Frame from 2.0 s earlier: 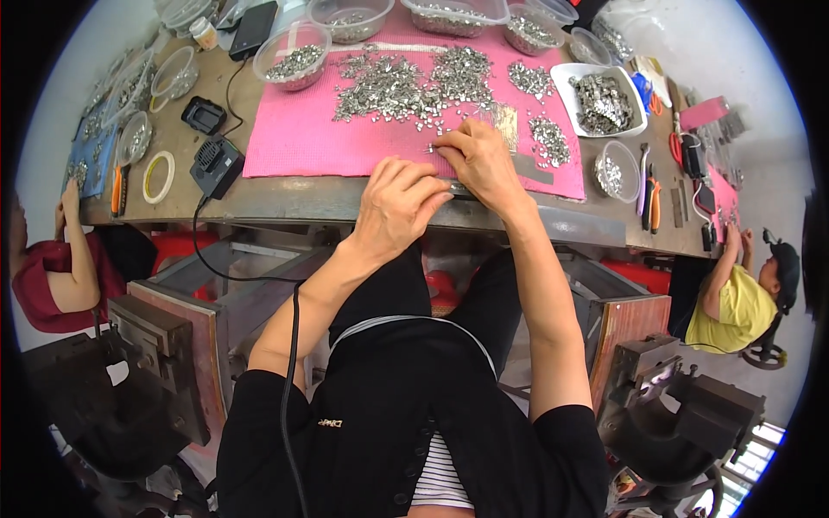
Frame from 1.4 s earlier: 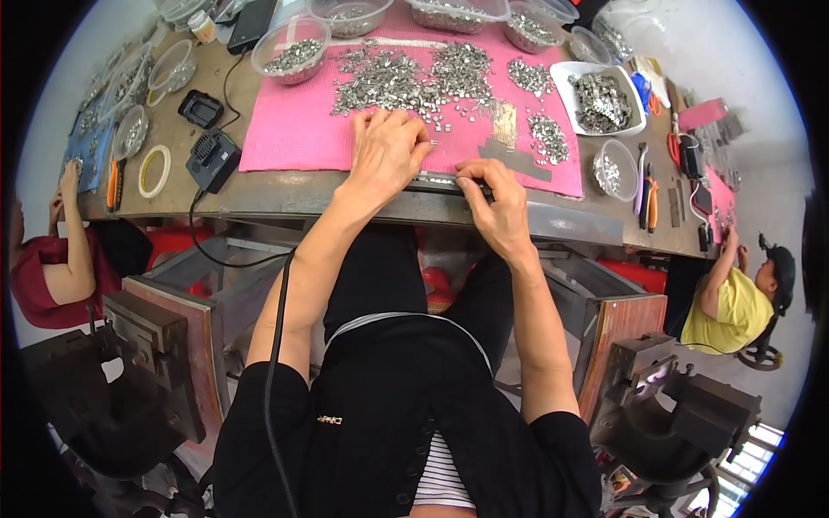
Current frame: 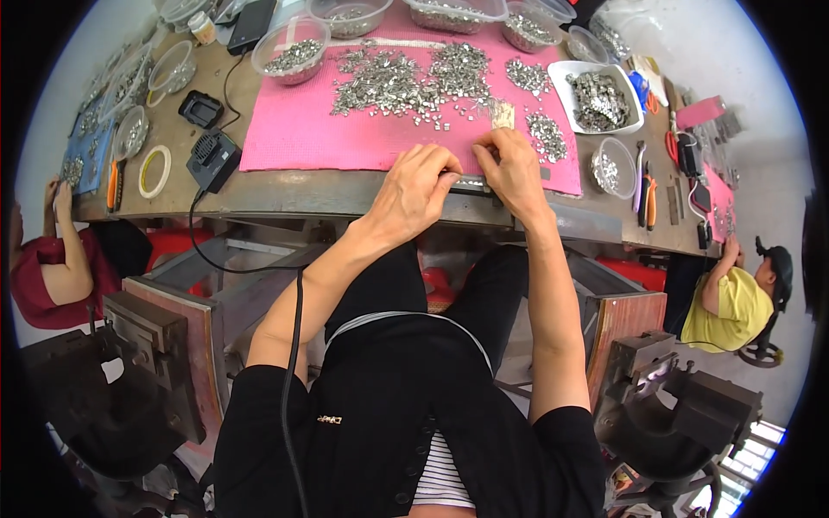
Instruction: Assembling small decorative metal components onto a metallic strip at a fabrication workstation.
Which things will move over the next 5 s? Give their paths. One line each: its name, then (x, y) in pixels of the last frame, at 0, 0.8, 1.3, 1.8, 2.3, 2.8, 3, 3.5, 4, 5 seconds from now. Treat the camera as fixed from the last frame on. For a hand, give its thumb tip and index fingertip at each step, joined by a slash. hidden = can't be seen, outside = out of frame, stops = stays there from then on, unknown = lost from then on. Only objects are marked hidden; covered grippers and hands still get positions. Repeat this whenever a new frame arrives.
dark steel assembly jig: (464, 184) (454, 182) (449, 181) (496, 205) (637, 362) (632, 357) (641, 365) (638, 369) (640, 366) (638, 360)
small silver link strip: (469, 181) (453, 180) (450, 179) (508, 208) (644, 364) (638, 361) (646, 369) hidden hidden hidden
left hand: (450, 174)/(450, 169) (446, 194)/(454, 164) (441, 191)/(444, 156) (462, 196)/(467, 173) (648, 333)/(660, 331) (658, 355)/(662, 346) (632, 380)/(653, 351) (614, 390)/(651, 358) (618, 390)/(653, 358) (658, 332)/(674, 328)
right hand: (473, 148)/(479, 145) (475, 177)/(479, 172) (472, 188)/(475, 173) (533, 250)/(555, 224) (616, 391)/(627, 401) (625, 428)/(637, 438) outside outside outside unknown

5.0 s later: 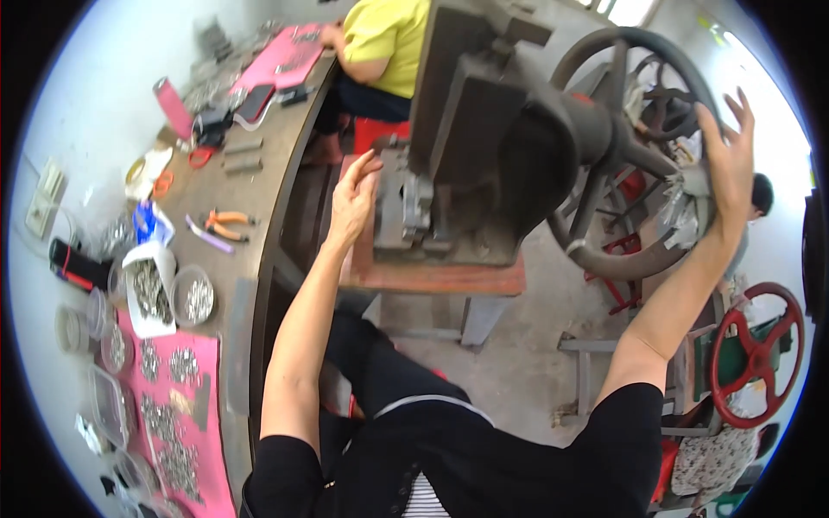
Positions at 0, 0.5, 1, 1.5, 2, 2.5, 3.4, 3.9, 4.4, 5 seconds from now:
dark steel assembly jig: (414, 203) (432, 223) (302, 312) (240, 430) (233, 426) (236, 439) (235, 435) (238, 452) (238, 452) (233, 431)
black press handwheel: (628, 149) (630, 145) (572, 268) stops
small silver link strip: hidden hidden (298, 314) (238, 436) (233, 440) (228, 443) (150, 328) hidden hidden hidden
left hand: (378, 180)/(377, 151) (414, 230)/(415, 207) (301, 335)/(281, 326) (247, 454)/(233, 452) (234, 447)/(220, 443) outside/(243, 510) (239, 448)/(210, 452) (206, 370)/(200, 369) (202, 428)/(199, 431) (211, 435)/(207, 437)
right hand: (698, 104)/(733, 90) (709, 78)/(715, 63) (338, 301)/(318, 271) (243, 402)/(226, 404) (240, 417)/(211, 408) (238, 421)/(215, 410) (154, 340)/(150, 327) (210, 358)/(202, 357) (210, 359)/(207, 357) (224, 420)/(216, 420)

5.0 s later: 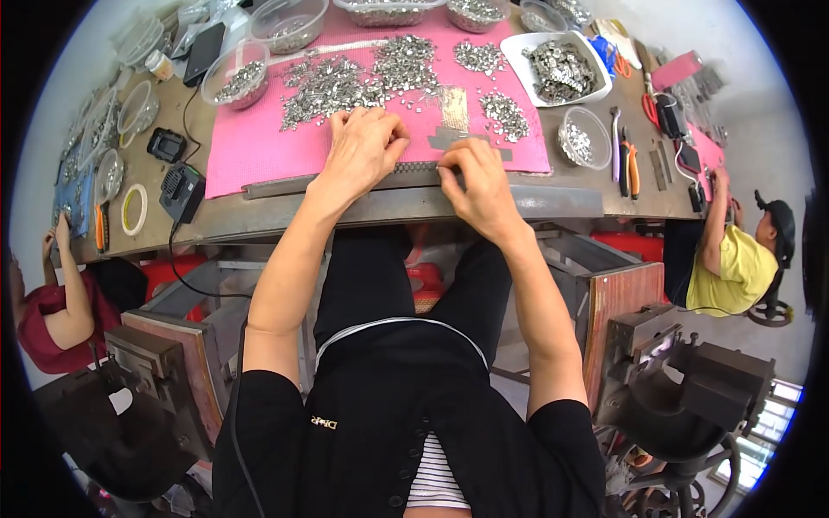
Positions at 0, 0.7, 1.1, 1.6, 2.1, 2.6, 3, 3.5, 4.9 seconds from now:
dark steel assembly jig: (414, 174) (428, 174) (427, 174) (414, 175) (407, 177) (396, 177) (403, 176) (379, 178) (374, 178)
left hand: (403, 143)/(397, 136) (415, 170)/(414, 164) (414, 170)/(413, 161) (390, 161)/(393, 154) (386, 162)/(387, 153) (356, 137)/(344, 110) (379, 172)/(369, 139) (345, 149)/(342, 142) (349, 149)/(345, 144)
right hand: (445, 170)/(449, 161) (503, 167)/(505, 161) (501, 145)/(506, 142) (496, 147)/(500, 146) (423, 175)/(424, 166) (424, 169)/(429, 160) (427, 169)/(429, 161) (377, 135)/(373, 129) (397, 173)/(395, 165)

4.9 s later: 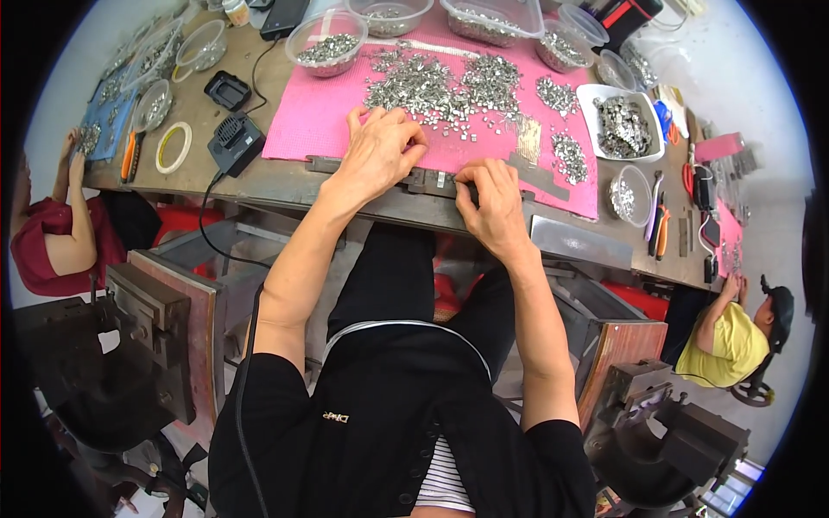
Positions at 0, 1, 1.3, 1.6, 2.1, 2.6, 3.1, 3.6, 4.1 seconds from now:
dark steel assembly jig: (438, 184) (463, 189) (455, 189) (448, 185) (458, 187) (450, 184) stops
left hand: (420, 149)/(417, 143) (444, 180)/(444, 173) (444, 183)/(444, 174) (439, 176)/(438, 168) (438, 167)/(436, 161) (429, 126)/(432, 121) (435, 129)/(433, 121) (422, 129)/(420, 125) (421, 133)/(417, 127)
right hand: (462, 185)/(464, 177) (459, 136)/(460, 130) (468, 185)/(472, 178) (469, 187)/(470, 179) (457, 133)/(460, 128) (474, 178)/(477, 174) (470, 165)/(470, 158) (455, 137)/(460, 133) (476, 189)/(480, 184)

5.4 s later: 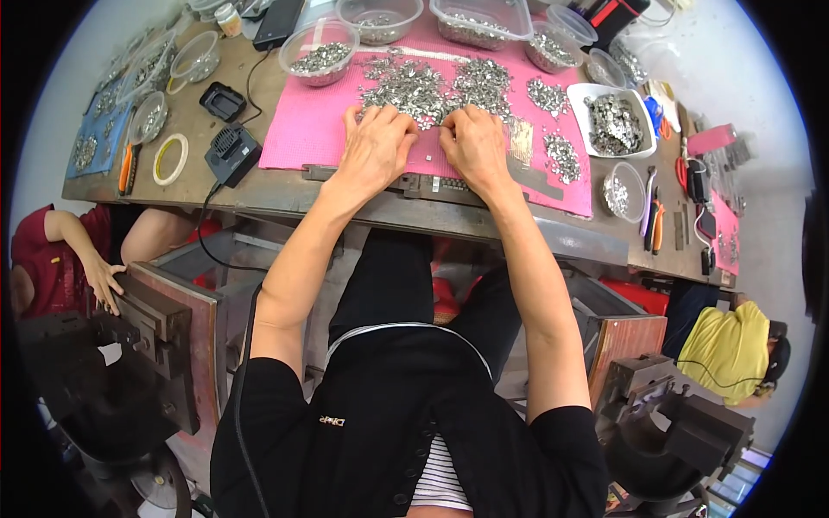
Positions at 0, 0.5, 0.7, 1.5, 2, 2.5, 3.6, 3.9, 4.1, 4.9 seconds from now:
dark steel assembly jig: (447, 189) (470, 195) (467, 197) (449, 192) stops
left hand: (413, 136)/(412, 132) (463, 189)/(463, 180) (461, 188)/(463, 179) (419, 202)/(408, 167) (426, 200)/(418, 168) (422, 201)/(425, 168) (439, 203)/(437, 170) (435, 185)/(435, 162) (442, 154)/(438, 146) (449, 151)/(457, 132)
right hand: (444, 129)/(448, 128) (482, 189)/(486, 183) (480, 192)/(482, 186) (621, 187)/(624, 178) (619, 186)/(618, 182) (549, 196)/(550, 185) (498, 200)/(500, 192) (499, 220)/(497, 195) (504, 214)/(500, 194) (473, 176)/(461, 157)

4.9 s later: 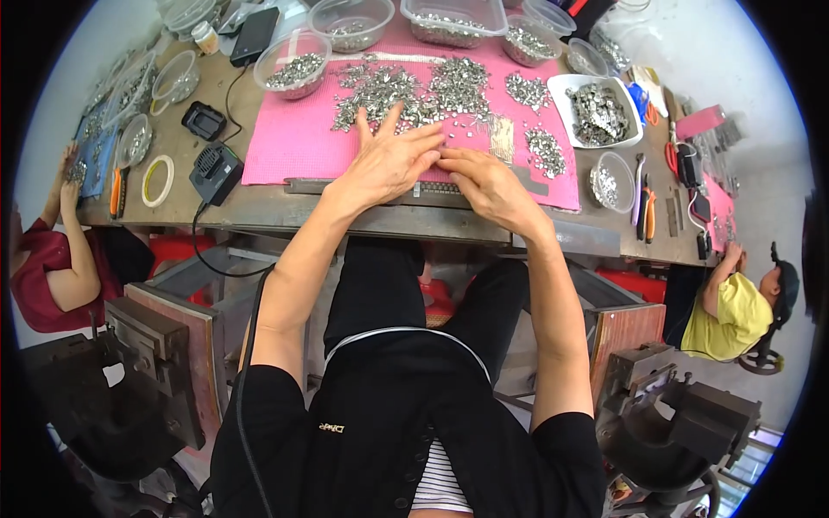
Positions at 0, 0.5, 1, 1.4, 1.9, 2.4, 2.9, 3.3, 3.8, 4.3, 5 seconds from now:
left hand: (430, 155)/(437, 135) (404, 151)/(402, 145) (413, 143)/(412, 134) (415, 169)/(412, 161) (417, 190)/(415, 179) (433, 191)/(427, 180) (409, 165)/(405, 161) (418, 152)/(417, 147) (415, 157)/(411, 151) (439, 191)/(437, 181) (428, 170)/(428, 139)
right hand: (455, 178)/(443, 160) (461, 159)/(458, 150) (451, 148)/(456, 145) (448, 164)/(453, 158) (437, 190)/(440, 180) (446, 152)/(448, 145) (445, 183)/(446, 178) (441, 168)/(444, 162) (441, 153)/(446, 150) (456, 189)/(459, 186) (450, 160)/(438, 138)

